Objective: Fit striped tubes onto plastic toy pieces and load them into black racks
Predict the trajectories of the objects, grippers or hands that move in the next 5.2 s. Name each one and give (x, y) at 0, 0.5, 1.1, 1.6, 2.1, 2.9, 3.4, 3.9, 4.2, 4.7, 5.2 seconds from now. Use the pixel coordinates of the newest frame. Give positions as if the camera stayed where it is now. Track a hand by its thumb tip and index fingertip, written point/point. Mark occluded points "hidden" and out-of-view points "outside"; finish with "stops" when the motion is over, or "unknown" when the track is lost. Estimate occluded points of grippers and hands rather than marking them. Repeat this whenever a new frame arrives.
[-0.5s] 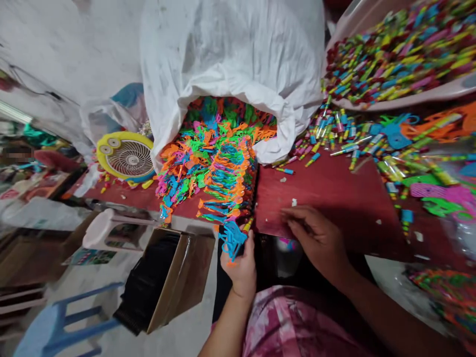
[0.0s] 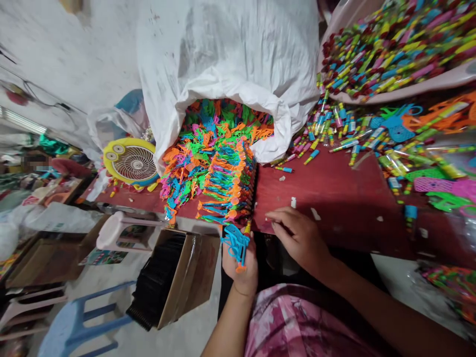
blue toy piece with striped tube: (237, 242) (243, 232) (252, 224) (253, 219) (255, 216) (253, 215) (248, 216) (234, 218) (226, 218) (226, 218) hidden
left hand: (249, 239)/(245, 231) (246, 232)/(247, 233) (225, 224)/(204, 216) (222, 228)/(213, 214) (229, 226)/(213, 214) (219, 221)/(217, 216) (220, 222)/(217, 214) (229, 226)/(224, 220) (221, 223)/(218, 220) (221, 219)/(218, 218) (221, 216)/(217, 215)
right hand: (277, 221)/(267, 219) (250, 230)/(240, 223) (253, 227)/(248, 227) (248, 224)/(249, 218) (251, 223)/(251, 215) (246, 224)/(252, 223) (240, 223)/(248, 223) (240, 221)/(246, 226) (240, 218)/(244, 225) (241, 217)/(245, 224) (238, 221)/(245, 219)

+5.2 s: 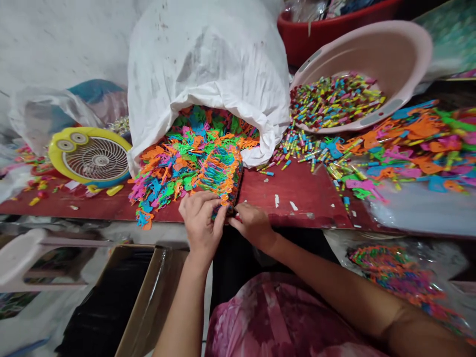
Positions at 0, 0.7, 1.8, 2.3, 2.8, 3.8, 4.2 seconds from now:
black rack loaded with colorful toy pieces: (220, 177) (218, 177) (218, 182) (218, 182) (219, 183) (244, 181) (245, 179)
pink and green toy piece with striped tube: (363, 189) (363, 189) (283, 226) (235, 247) (256, 204) (278, 210) (278, 207)
left hand: (226, 206)/(223, 205) (229, 209)/(220, 199) (283, 247)/(280, 235) (246, 256)/(255, 257) (212, 220)/(206, 211) (239, 216)/(236, 219) (239, 216)/(236, 218)
right hand: (232, 217)/(237, 215) (240, 217)/(244, 217) (287, 210)/(289, 196) (253, 236)/(241, 233) (247, 222)/(248, 222) (269, 216)/(263, 211) (266, 215)/(263, 210)

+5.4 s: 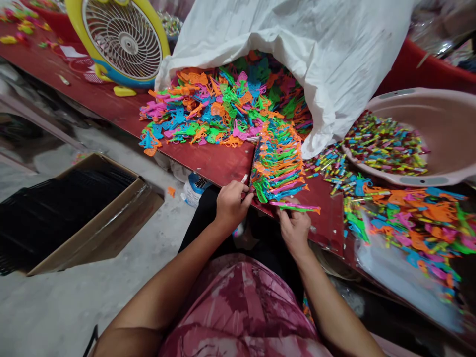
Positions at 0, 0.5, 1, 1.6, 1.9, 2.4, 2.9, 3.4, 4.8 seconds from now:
black rack loaded with colorful toy pieces: (278, 165) (276, 163) (276, 165) (277, 158) (277, 157) (277, 157) (284, 159) (289, 158) (272, 151)
pink and green toy piece with striped tube: (296, 207) (299, 207) (285, 205) (279, 202) (275, 199) (269, 195) (268, 196) (269, 195) (244, 189)
left hand: (250, 194)/(248, 194) (248, 193)/(246, 193) (247, 193)/(245, 194) (285, 214)/(287, 200) (287, 201)/(288, 200) (283, 200)/(285, 197) (280, 202)/(280, 197) (286, 199)/(284, 194) (249, 200)/(240, 194)
right hand: (280, 207)/(276, 203) (280, 206)/(277, 202) (273, 204)/(271, 206) (274, 202)/(271, 206) (276, 200)/(271, 208) (269, 201)/(266, 203) (270, 203)/(269, 202) (271, 200)/(268, 200) (264, 187)/(261, 185)

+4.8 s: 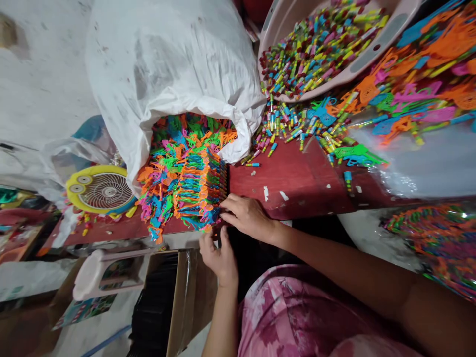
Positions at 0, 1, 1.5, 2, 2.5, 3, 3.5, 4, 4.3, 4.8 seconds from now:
black rack loaded with colorful toy pieces: (202, 186) (201, 190) (202, 189) (201, 190) (192, 193) (187, 200) (184, 203) (187, 198) (192, 194) (196, 190)
pink and green toy piece with striped tube: (210, 227) (204, 229) (203, 229) (206, 228) (212, 225) (225, 225) (225, 223) (221, 226) (216, 226) (210, 235)
left hand: (225, 229)/(218, 228) (222, 221)/(219, 218) (223, 221)/(219, 217) (223, 219)/(223, 217) (225, 222)/(228, 219) (221, 224)/(228, 227) (220, 223)/(228, 227) (223, 221)/(228, 224) stops
right hand: (222, 213)/(221, 212) (234, 205)/(224, 200) (231, 211)/(220, 209) (222, 218)/(216, 212) (214, 219)/(213, 214) (217, 218)/(215, 214) (212, 218)/(210, 219) (211, 221)/(212, 223) (221, 216)/(218, 215) (230, 208)/(223, 209)

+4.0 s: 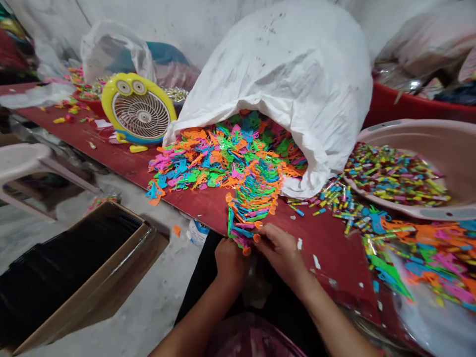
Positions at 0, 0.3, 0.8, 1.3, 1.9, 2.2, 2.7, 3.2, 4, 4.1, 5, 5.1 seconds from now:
black rack loaded with colorful toy pieces: (254, 198) (256, 197) (263, 197) (266, 195) (261, 196) (261, 199) (264, 200) (264, 200) (270, 198) (265, 194) stops
pink and green toy piece with striped tube: (241, 242) (231, 236) (218, 242) (225, 232) (223, 229) (220, 233) (225, 248) (243, 245) (303, 215) stops
left hand: (246, 239)/(246, 244) (246, 236)/(242, 243) (251, 240)/(246, 240) (249, 234)/(244, 239) (245, 235)/(240, 241) (250, 239)/(248, 235) (249, 258)/(245, 259) (266, 264)/(258, 268) (262, 228)/(260, 216) (263, 228)/(263, 211) (257, 233)/(266, 223) (258, 233)/(264, 223)
right hand: (255, 237)/(252, 237) (260, 237)/(255, 233) (265, 234)/(259, 229) (261, 229)/(256, 225) (257, 227)/(251, 230) (261, 230)/(258, 228) (260, 273)/(256, 254) (271, 271)/(267, 268) (278, 232)/(273, 227) (267, 229)/(263, 224) (263, 221)/(266, 219) (264, 221)/(266, 221)

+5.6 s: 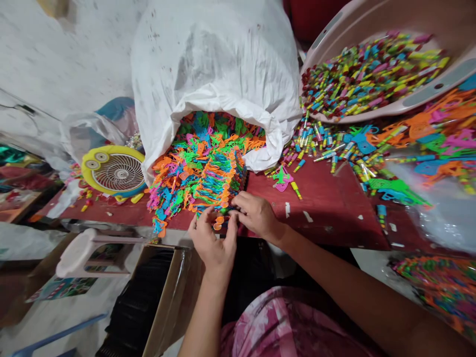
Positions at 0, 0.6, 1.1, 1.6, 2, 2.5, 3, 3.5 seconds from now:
black rack loaded with colorful toy pieces: (221, 184) (222, 182) (221, 181) (220, 184) (219, 190) (235, 186) stops
left hand: (231, 216)/(215, 206) (226, 205)/(221, 201) (225, 205)/(221, 201) (230, 204)/(220, 198) (179, 215)/(189, 208) (222, 219)/(233, 219) (229, 226)/(233, 215) (236, 227)/(236, 218)
right hand: (233, 210)/(233, 211) (240, 211)/(237, 213) (234, 209)/(232, 213) (240, 211)/(234, 210) (236, 229)/(236, 225) (257, 216)/(259, 222) (258, 219)/(259, 223) (296, 192)/(302, 190)

